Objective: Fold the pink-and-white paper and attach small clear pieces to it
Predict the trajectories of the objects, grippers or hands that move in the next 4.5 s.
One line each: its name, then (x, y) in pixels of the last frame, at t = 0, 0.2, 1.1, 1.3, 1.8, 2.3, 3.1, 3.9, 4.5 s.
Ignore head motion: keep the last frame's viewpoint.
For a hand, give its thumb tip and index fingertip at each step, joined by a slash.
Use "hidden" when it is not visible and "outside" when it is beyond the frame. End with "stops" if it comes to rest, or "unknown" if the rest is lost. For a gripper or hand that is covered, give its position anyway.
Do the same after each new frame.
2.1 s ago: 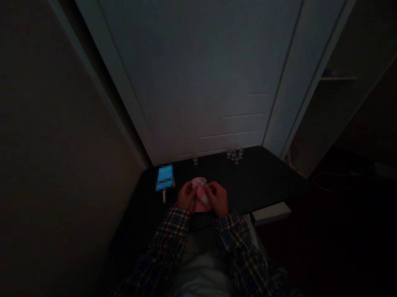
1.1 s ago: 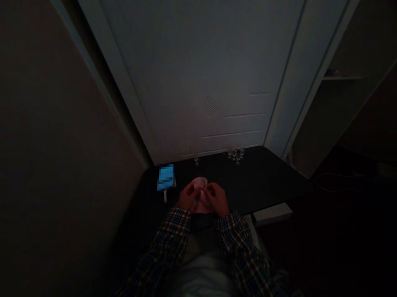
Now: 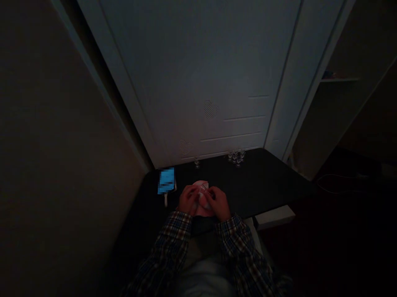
right hand: (207, 193)/(207, 195) (206, 192)/(206, 195) (208, 192)/(207, 194) (208, 192)/(207, 193) (207, 195)/(207, 188) (214, 188)/(210, 189) (213, 189)/(210, 189) (207, 193)/(207, 189) (206, 194)/(202, 189)

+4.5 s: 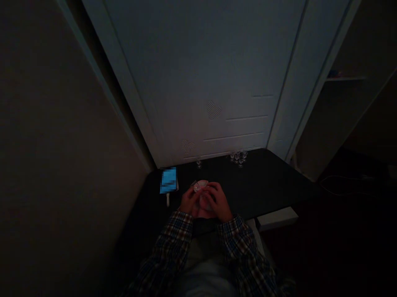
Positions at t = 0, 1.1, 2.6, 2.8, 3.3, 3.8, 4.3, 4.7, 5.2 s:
left hand: (202, 191)/(202, 186) (208, 195)/(210, 193) (194, 187)/(199, 186) (199, 190)/(199, 186) (202, 191)/(203, 186) stops
right hand: (207, 194)/(203, 189) (209, 192)/(210, 183) (214, 191)/(213, 184) (214, 191)/(213, 184) (213, 192)/(210, 184) (210, 194)/(209, 187) stops

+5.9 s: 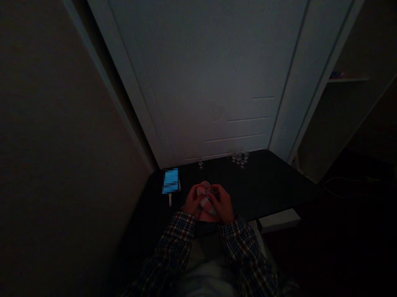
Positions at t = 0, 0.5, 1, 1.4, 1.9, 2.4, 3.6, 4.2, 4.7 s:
left hand: (206, 193)/(204, 187) (206, 193)/(204, 188) (206, 193)/(205, 190) (202, 190)/(204, 191) (204, 190)/(204, 191) (205, 191)/(206, 190) (206, 194)/(205, 190) (204, 193)/(203, 192) (196, 188)/(197, 188)

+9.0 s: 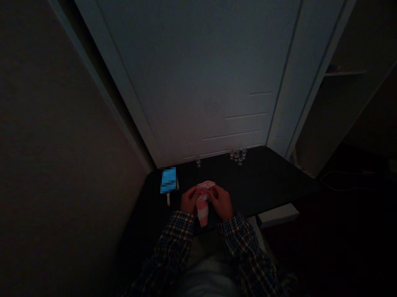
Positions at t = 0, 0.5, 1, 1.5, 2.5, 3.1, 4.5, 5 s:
right hand: (210, 192)/(209, 193) (209, 192)/(208, 193) (208, 194)/(207, 192) (209, 193)/(208, 193) (210, 192)/(209, 193) (210, 194)/(209, 190) (212, 191)/(212, 185) (213, 189)/(213, 186)

